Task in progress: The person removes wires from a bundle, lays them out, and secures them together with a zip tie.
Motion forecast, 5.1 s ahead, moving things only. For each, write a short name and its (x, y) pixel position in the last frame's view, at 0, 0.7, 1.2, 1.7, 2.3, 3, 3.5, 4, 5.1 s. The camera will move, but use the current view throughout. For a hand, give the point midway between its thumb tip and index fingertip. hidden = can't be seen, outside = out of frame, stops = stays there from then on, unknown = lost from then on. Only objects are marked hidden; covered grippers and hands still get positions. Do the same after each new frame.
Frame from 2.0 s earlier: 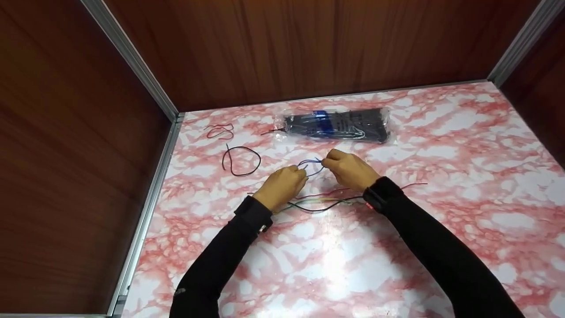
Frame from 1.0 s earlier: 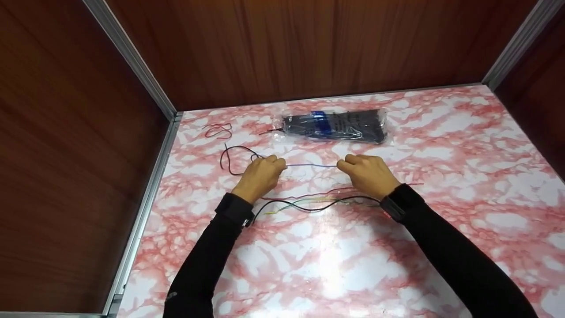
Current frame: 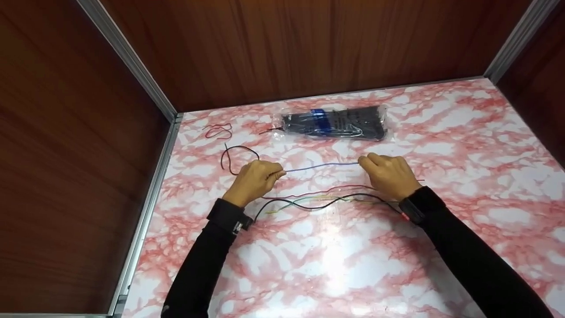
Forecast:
blue wire: (320, 165) (325, 170) (324, 174) (332, 177) (330, 177) (317, 185) (346, 185) (339, 203) (337, 209)
left hand: (286, 173) (272, 176) (262, 174) (268, 181) (255, 174) (245, 176) (276, 199) (269, 203) (288, 203)
right hand: (370, 162) (393, 165) (399, 176) (414, 180) (415, 177) (401, 191) (436, 174) (423, 199) (395, 203)

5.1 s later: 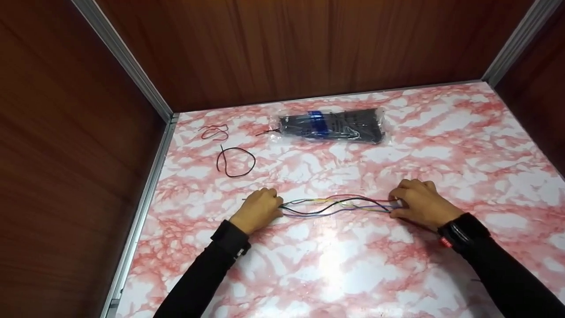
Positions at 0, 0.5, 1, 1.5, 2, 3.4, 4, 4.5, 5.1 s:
blue wire: (334, 213) (335, 204) (334, 199) (331, 200) (331, 205) (323, 205) stops
bundle of colored wires: (330, 205) (332, 203) (331, 196) (330, 197) (330, 200) (323, 196) stops
black wire: (236, 162) (236, 162) (236, 162) (236, 162) (236, 162) (235, 159) (283, 157) (305, 166) (325, 178)
left hand: (284, 206) (281, 202) (280, 195) (275, 195) (281, 204) (249, 176) (277, 157) (289, 165) (269, 177)
right hand: (392, 207) (397, 206) (394, 194) (389, 196) (395, 194) (385, 193) (346, 162) (344, 159) (388, 173)

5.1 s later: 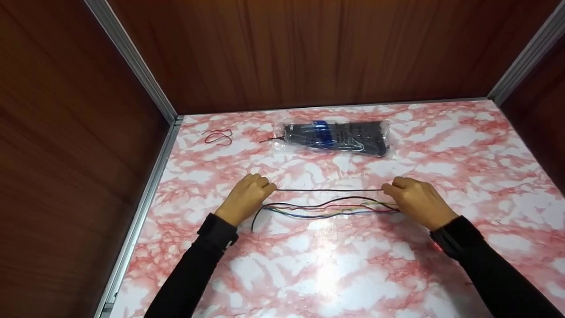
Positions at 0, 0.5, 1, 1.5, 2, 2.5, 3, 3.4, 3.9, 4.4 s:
black wire: (328, 190) (332, 202) (331, 205) (326, 191) (323, 190) (321, 178) (326, 219) (330, 236) (328, 239) (328, 240)
left hand: (272, 186) (261, 200) (262, 207) (264, 206) (265, 206) (263, 202) (257, 209) (266, 212) (264, 205) (227, 154)
right hand: (392, 188) (412, 205) (411, 207) (402, 207) (386, 213) (381, 199) (398, 212) (397, 218) (390, 221) (382, 220)

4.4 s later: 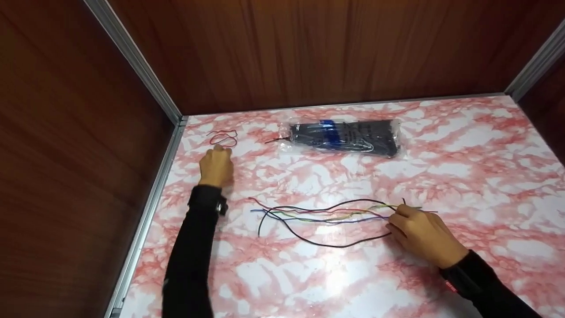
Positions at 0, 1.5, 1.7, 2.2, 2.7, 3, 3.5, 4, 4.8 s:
red wire: (223, 139) (320, 175) (320, 180) (322, 190) (326, 173) (326, 172) (338, 176) (327, 187) (340, 186)
left hand: (232, 157) (327, 185) (325, 177) (314, 170) (295, 166) (281, 171) (290, 176) (274, 176) (272, 188)
right hand: (394, 226) (325, 180) (327, 179) (344, 163) (368, 156) (383, 175) (407, 182) (397, 204) (423, 197)

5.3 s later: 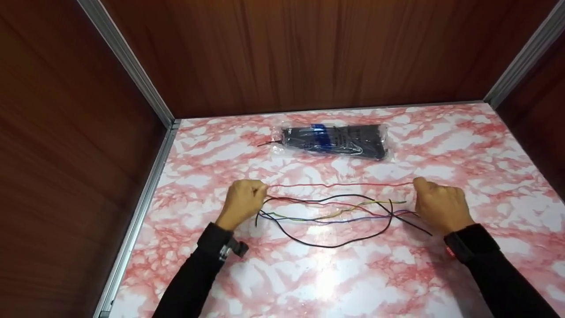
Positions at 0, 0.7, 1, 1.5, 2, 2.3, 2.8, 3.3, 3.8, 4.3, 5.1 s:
black wire: (328, 246) (328, 246) (328, 246) (324, 251) (324, 230) hidden hidden hidden hidden hidden hidden
red wire: (338, 185) (344, 203) (336, 208) (329, 207) (326, 210) (327, 208) hidden hidden hidden hidden hidden
left hand: (268, 193) (275, 213) (268, 208) (279, 206) (285, 214) (285, 213) (280, 208) (281, 214) (282, 212) (286, 209) (275, 200)
right hand: (427, 190) (429, 197) (419, 212) (381, 210) (369, 210) (375, 211) (378, 212) (379, 208) (392, 180) (395, 142) (412, 158)

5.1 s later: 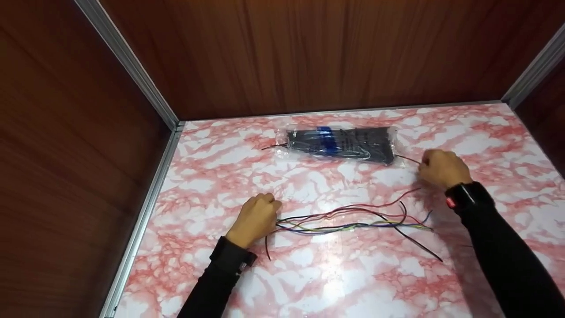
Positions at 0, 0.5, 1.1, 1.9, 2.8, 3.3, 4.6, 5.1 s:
black zip tie: (408, 159) (401, 158) (417, 167) hidden (342, 240) (319, 232) (310, 228) (311, 233)
left hand: (278, 207) (283, 209) (304, 226) (298, 222) (296, 224) (289, 212) (299, 201) (307, 206)
right hand: (423, 164) (413, 160) (443, 183) (416, 211) (387, 249) (366, 244) (342, 220) (343, 211)

